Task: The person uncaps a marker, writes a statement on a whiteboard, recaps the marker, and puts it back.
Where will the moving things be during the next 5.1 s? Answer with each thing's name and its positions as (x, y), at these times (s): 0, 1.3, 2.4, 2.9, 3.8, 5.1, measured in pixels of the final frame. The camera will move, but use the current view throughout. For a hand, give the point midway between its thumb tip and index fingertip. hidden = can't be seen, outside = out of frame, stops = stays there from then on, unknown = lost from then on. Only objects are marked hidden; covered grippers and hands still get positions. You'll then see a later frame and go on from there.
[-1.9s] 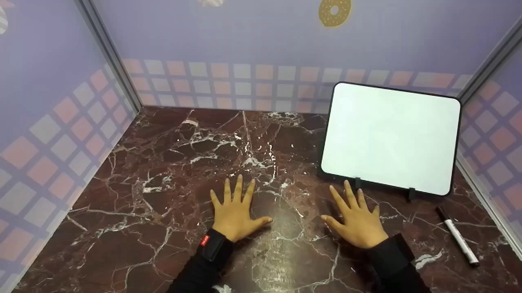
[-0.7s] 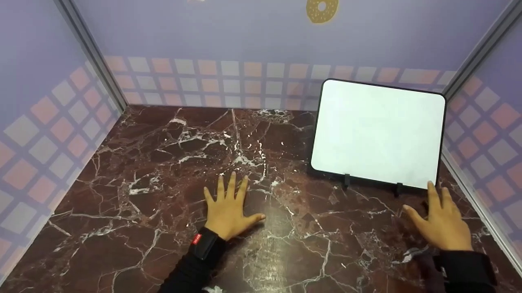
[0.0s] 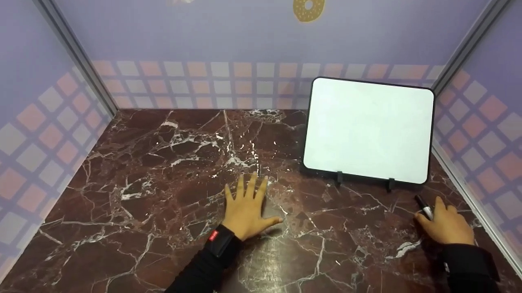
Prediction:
black-framed whiteboard on stand: (369, 131) (369, 131) (368, 131) (364, 133) (346, 135) (307, 138)
white marker pen: (429, 214) (428, 215) (429, 216) (430, 216) (421, 218) (399, 213)
black marker cap: (420, 202) (418, 202) (418, 202) (421, 202) (412, 200) (389, 191)
right hand: (424, 202) (428, 219) (427, 218) (428, 218) (416, 213) (393, 206)

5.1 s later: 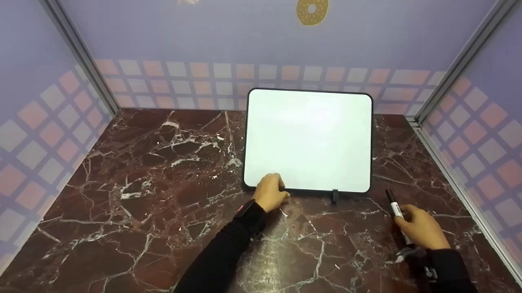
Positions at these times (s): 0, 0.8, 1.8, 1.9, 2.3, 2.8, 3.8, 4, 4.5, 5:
black-framed whiteboard on stand: (308, 141) (291, 146) (284, 152) stops
white marker pen: (400, 218) (386, 212) (378, 200) (379, 198) (375, 186) (347, 175) (304, 186) (302, 188) (301, 193) (300, 194)
black marker cap: (390, 195) (374, 189) (366, 182) (368, 178) (364, 167) (329, 161) (281, 182) (278, 185) (279, 190) (278, 192)
left hand: (283, 189) (266, 196) (258, 203) (258, 203) (259, 201) (260, 200) (256, 184) (266, 180) (283, 189) (277, 193)
right hand: (393, 210) (377, 203) (370, 195) (371, 192) (368, 180) (339, 172) (297, 185) (295, 187) (292, 191) (291, 192)

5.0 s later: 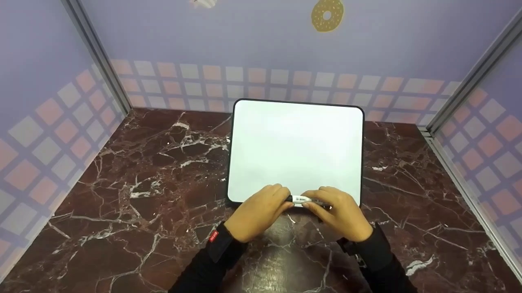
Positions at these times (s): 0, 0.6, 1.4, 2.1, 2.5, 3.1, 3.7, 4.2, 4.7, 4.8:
white marker pen: (310, 201) (309, 203) (423, 174) (351, 181) (340, 185) (334, 187) (323, 194) (313, 202) (309, 203) (308, 203)
black marker cap: (289, 199) (287, 200) (158, 161) (171, 191) stops
left hand: (287, 200) (286, 202) (172, 162) (172, 190) (169, 194) (177, 175) (268, 192) (302, 198) (298, 199) (296, 199)
right hand: (300, 199) (298, 200) (409, 171) (348, 180) (337, 184) (330, 186) (317, 193) (305, 199) (301, 201) (301, 201)

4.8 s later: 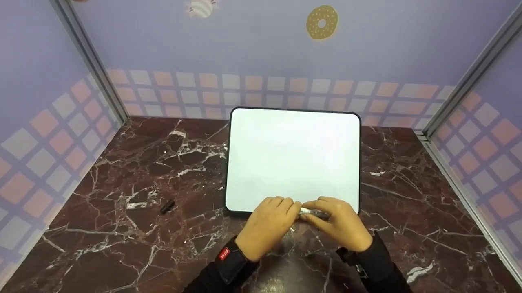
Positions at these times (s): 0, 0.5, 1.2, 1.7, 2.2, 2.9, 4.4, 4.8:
white marker pen: (307, 212) (294, 195) (322, 210) (323, 213) (325, 208) (324, 208) (268, 156) (263, 156)
left hand: (295, 207) (279, 193) (300, 205) (301, 208) (277, 184) (230, 165) (228, 171) (227, 171)
right hand: (300, 209) (317, 187) (307, 203) (303, 208) (309, 202) (308, 202) (252, 151) (249, 151)

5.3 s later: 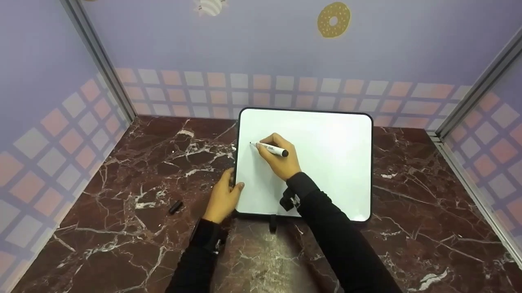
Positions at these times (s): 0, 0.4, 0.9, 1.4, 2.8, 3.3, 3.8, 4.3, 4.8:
white marker pen: (270, 148) (268, 148) (270, 155) (269, 164) (272, 156) (280, 156) (285, 152) (280, 146) (280, 148)
right hand: (256, 142) (255, 142) (255, 150) (255, 160) (258, 151) (265, 151) (268, 146) (266, 140) (265, 143)

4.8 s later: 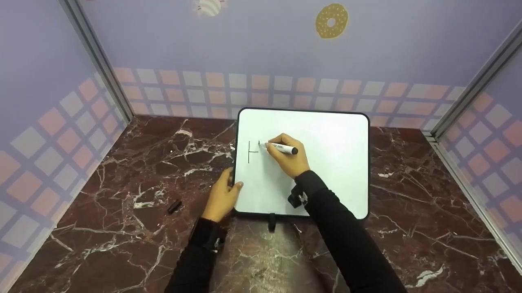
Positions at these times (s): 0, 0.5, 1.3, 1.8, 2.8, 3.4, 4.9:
white marker pen: (279, 147) (279, 154) (279, 162) (281, 156) (285, 157) (287, 155) (281, 156)
right hand: (264, 142) (264, 150) (264, 158) (268, 150) (270, 152) (273, 149) (266, 152)

